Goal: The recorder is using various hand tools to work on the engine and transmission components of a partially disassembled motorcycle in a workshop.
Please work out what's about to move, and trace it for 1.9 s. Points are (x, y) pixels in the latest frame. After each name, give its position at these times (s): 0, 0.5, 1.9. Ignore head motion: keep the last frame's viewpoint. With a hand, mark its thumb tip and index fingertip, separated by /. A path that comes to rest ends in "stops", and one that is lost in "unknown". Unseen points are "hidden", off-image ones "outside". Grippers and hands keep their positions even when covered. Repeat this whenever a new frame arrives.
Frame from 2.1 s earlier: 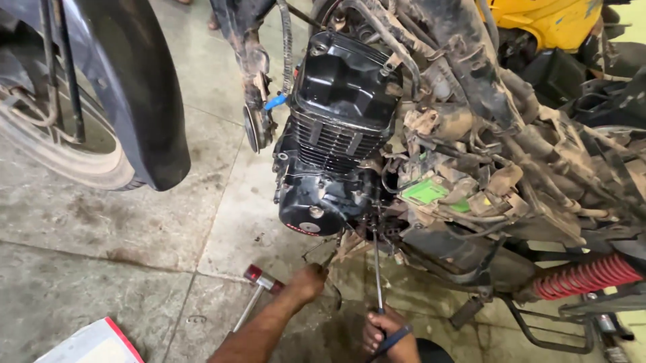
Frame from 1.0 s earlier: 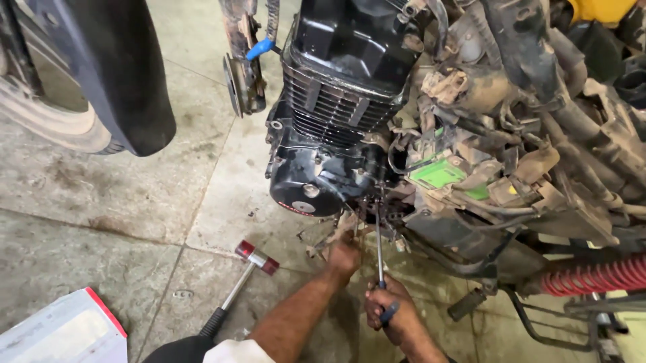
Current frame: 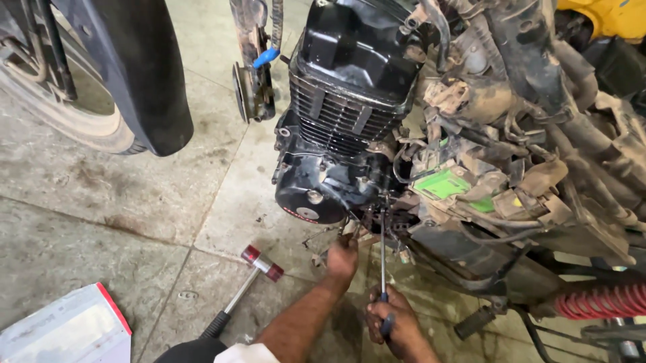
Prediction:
right hand: (373, 306)/(372, 298) (372, 307)/(372, 297) (359, 298)/(361, 291)

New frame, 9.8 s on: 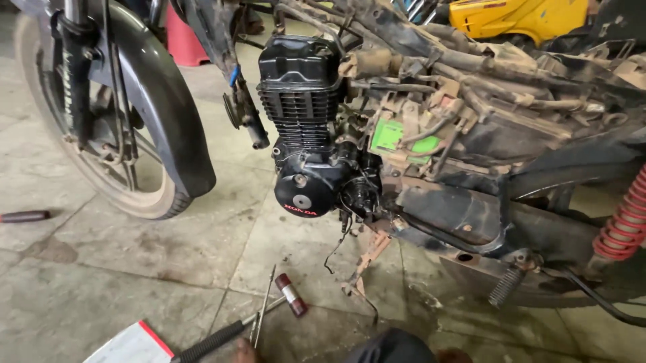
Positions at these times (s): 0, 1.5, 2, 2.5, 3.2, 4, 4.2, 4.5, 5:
blue T-handle socket wrench: (260, 318) (299, 304) (255, 296) (253, 298) (253, 298) (255, 297) (254, 299) (254, 293) (250, 302)
left hand: (251, 335)/(240, 324) (288, 312)/(286, 310) (251, 309)/(246, 303) (283, 310)/(281, 309) (288, 317)/(289, 310) (266, 315)/(262, 301) (248, 310)/(237, 298) (255, 310)/(252, 308) (242, 322)/(238, 315)

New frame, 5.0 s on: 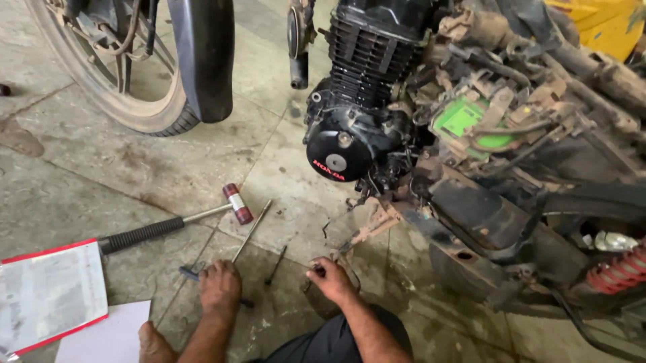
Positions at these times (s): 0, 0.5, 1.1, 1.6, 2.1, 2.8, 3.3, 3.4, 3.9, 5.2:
blue T-handle socket wrench: (238, 254) (293, 230) (314, 216) hidden hidden (331, 202) (339, 212) (340, 214) (342, 221) (311, 203)
left hand: (228, 273)/(224, 264) (278, 239)/(284, 227) (306, 219)/(313, 212) (317, 204)/(318, 197) (340, 195)/(342, 180) (339, 197)/(330, 200) (336, 210)/(334, 214) (337, 214)/(335, 218) (344, 218)/(346, 219) (245, 248)/(242, 232)
right hand: (307, 273)/(312, 262) (317, 241)/(314, 242) (312, 235)/(310, 233) (306, 238)/(306, 236) (311, 231)/(309, 228) (324, 224)/(307, 226) (319, 230)/(317, 235) (319, 232)/(317, 237) (323, 231)/(318, 237) (307, 189)/(303, 196)

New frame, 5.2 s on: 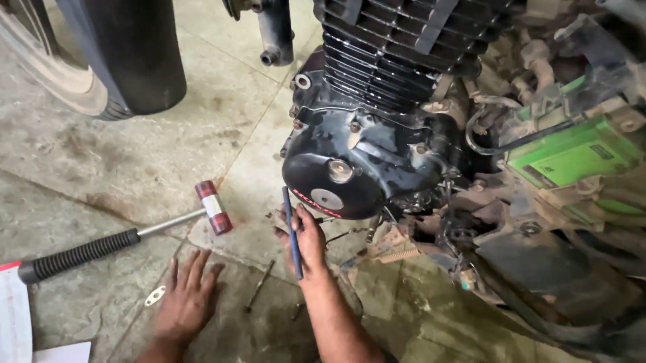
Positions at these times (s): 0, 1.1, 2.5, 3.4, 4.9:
blue T-handle socket wrench: (308, 226) (331, 232) (337, 236) (316, 235) outside
left hand: (216, 288)/(212, 265) (214, 294)/(204, 273) (214, 292)/(203, 272) (212, 287)/(205, 266) outside
right hand: (303, 209)/(296, 219) (316, 218)/(313, 223) (322, 227)/(317, 224) (322, 218)/(319, 224) (187, 330)/(193, 332)

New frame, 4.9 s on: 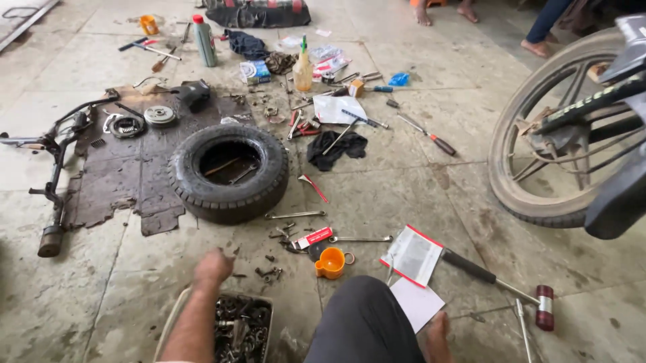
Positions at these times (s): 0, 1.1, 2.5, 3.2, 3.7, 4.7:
long screwdriver with dark purple handle: (321, 99) (321, 99) (399, 43) hidden hidden outside
right hand: (449, 339)/(446, 346) (379, 127)/(381, 126) (384, 29)/(391, 19) unknown

